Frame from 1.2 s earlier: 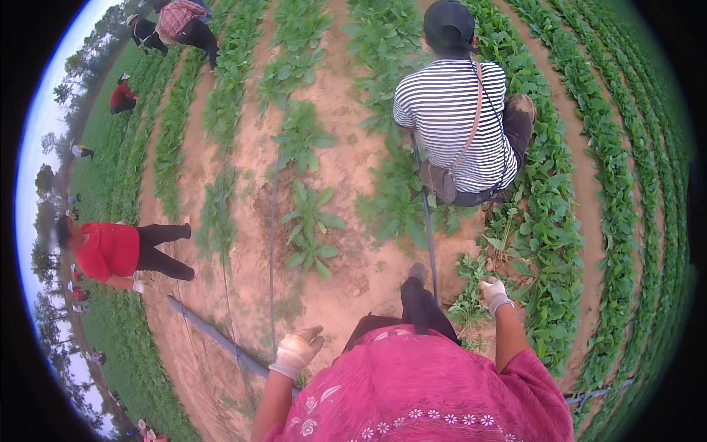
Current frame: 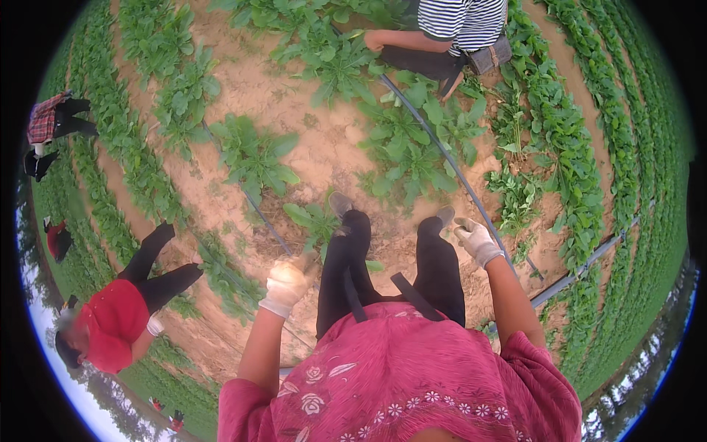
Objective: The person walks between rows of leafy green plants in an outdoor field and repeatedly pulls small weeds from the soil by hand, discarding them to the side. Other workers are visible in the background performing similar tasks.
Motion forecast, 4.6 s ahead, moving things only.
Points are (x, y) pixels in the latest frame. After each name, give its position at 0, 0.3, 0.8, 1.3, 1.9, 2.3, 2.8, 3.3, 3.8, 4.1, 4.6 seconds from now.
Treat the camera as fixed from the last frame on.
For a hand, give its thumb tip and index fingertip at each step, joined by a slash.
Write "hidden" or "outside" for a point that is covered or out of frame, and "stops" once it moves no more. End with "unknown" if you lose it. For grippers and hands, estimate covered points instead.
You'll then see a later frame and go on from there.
small leafy weed: hidden hidden (365, 182) (365, 182) (365, 182) (365, 182) (348, 168) stops
left hand: (317, 267)/(311, 256) (348, 237)/(347, 227) (361, 180)/(358, 174) (369, 155)/(375, 149) (384, 151)/(391, 148) (373, 174)/(371, 172) (362, 180)/(368, 178) (360, 188)/(359, 181) (398, 166)/(400, 162) (403, 168)/(402, 167) (367, 161)/(369, 156)
right hand: (455, 230)/(456, 222) (447, 216)/(447, 214) (439, 198)/(443, 197) (434, 199)/(437, 200) (404, 194)/(408, 196) (399, 190)/(409, 192) (393, 208)/(395, 211) (449, 197)/(451, 197) (441, 169)/(419, 166) (420, 169)/(406, 167) (418, 185)/(417, 189)

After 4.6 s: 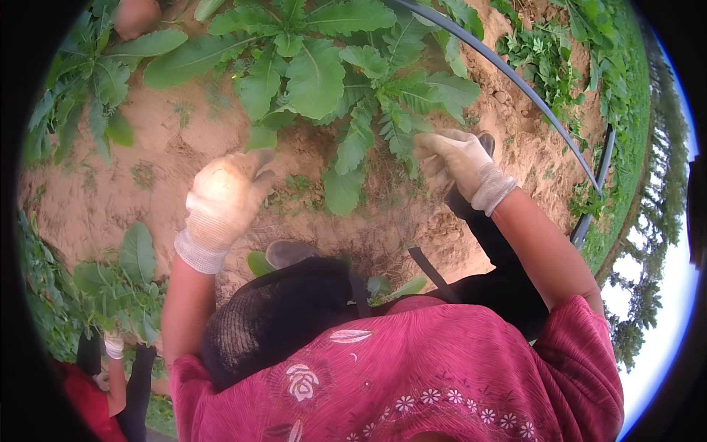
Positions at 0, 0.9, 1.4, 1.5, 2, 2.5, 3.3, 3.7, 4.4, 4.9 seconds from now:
left hand: (269, 176)/(266, 156) (162, 160)/(159, 144) (207, 133)/(210, 121) (213, 119)/(215, 109) (249, 60)/(245, 55) (253, 210)/(250, 193) (138, 106)/(126, 98) (137, 80)/(137, 73) (221, 362)/(226, 353) (305, 330)/(298, 322)
right hand: (423, 139)/(418, 144) (380, 180)/(390, 183) (389, 190)/(395, 192) (390, 186)/(396, 187) (409, 222)/(407, 205) (302, 119)/(308, 115) (271, 89)/(271, 92) (275, 63)/(288, 71) (231, 106)/(236, 96) (213, 114)/(215, 100)

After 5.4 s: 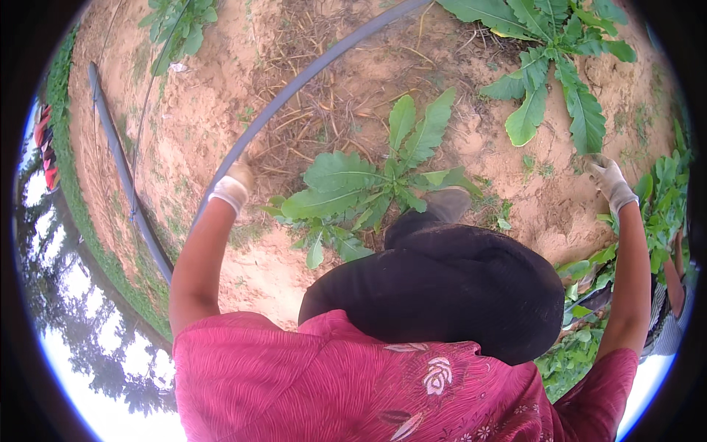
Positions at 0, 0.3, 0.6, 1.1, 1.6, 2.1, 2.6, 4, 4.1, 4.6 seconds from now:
thin grass sprig: hidden hidden hidden hidden (628, 155) (628, 155) (628, 155) (628, 155) (623, 145) (640, 185)
left hand: (260, 168)/(260, 161) (274, 218)/(274, 215) (314, 230)/(308, 225) (303, 235)/(291, 233) (369, 114)/(364, 117) (552, 160)/(552, 148) (562, 137)/(566, 139) (600, 142)/(605, 125) (602, 138)/(599, 123) (614, 178)/(614, 168)
right hand: (588, 167)/(585, 161) (607, 158)/(604, 152) (598, 151)/(595, 144) (574, 160)/(575, 156) (561, 197)/(564, 186) (581, 227)/(595, 228) (586, 218)/(598, 228) (577, 211)/(591, 221) stops

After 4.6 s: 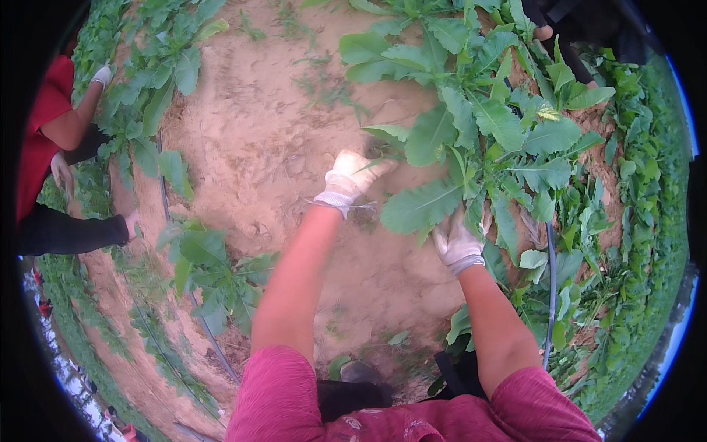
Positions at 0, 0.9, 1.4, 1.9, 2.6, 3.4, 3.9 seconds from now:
small weed clump: (329, 91) (336, 98) (359, 140) (336, 136) (360, 248) stops
left hand: (391, 168)/(386, 155) (350, 117)/(342, 105) (357, 143)/(351, 131) (341, 147)/(329, 137) (342, 288)/(344, 276) outside unknown
right hand: (433, 228)/(459, 195) (432, 232)/(455, 205) (432, 234)/(454, 204) (430, 233)/(451, 205) (430, 225)/(453, 189) (536, 370)/(534, 354) (485, 298)/(472, 283)

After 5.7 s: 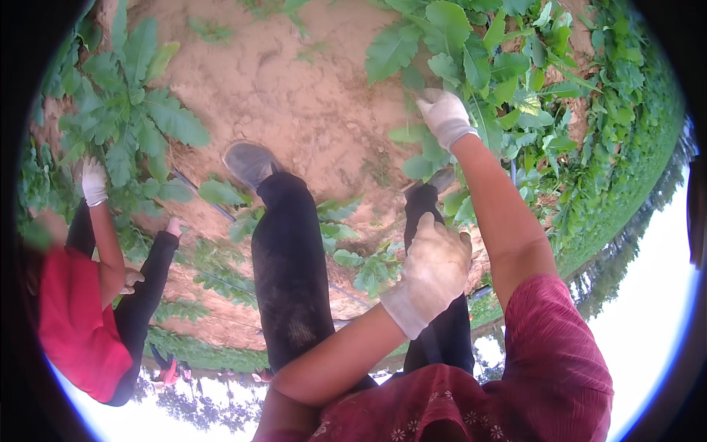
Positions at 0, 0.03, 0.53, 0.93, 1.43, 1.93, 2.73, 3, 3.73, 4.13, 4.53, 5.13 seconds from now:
green grass tuft: (210, 31) (210, 31) (210, 31) (210, 31) (210, 31) (210, 31) (210, 31) (210, 31) (210, 31) (210, 31) (210, 31) (226, 28)
wispy grass weed: (265, 8) (265, 8) (265, 8) (265, 8) (265, 8) (265, 8) (265, 8) (265, 8) (304, 1) hidden hidden hidden
left hand: (463, 262)/(453, 247) (462, 263)/(452, 247) (447, 276)/(436, 264) (447, 275)/(443, 265) (438, 279)/(442, 262) (465, 271)/(469, 249) (443, 262)/(446, 238) (442, 254)/(443, 230) (425, 234)/(420, 222) (351, 166)/(333, 156) (222, 70)/(208, 41) (239, 41)/(234, 39)
right hand: (415, 103)/(418, 99) (415, 106)/(422, 103) (430, 131)/(434, 130) (374, 125)/(383, 110) (343, 52)/(356, 38) (324, 24)/(329, 32) (290, 9)/(302, 8) (279, 16)/(291, 18) (301, 24)/(323, 6) (345, 9)/outside (363, 27)/(369, 15) (345, 13)/outside

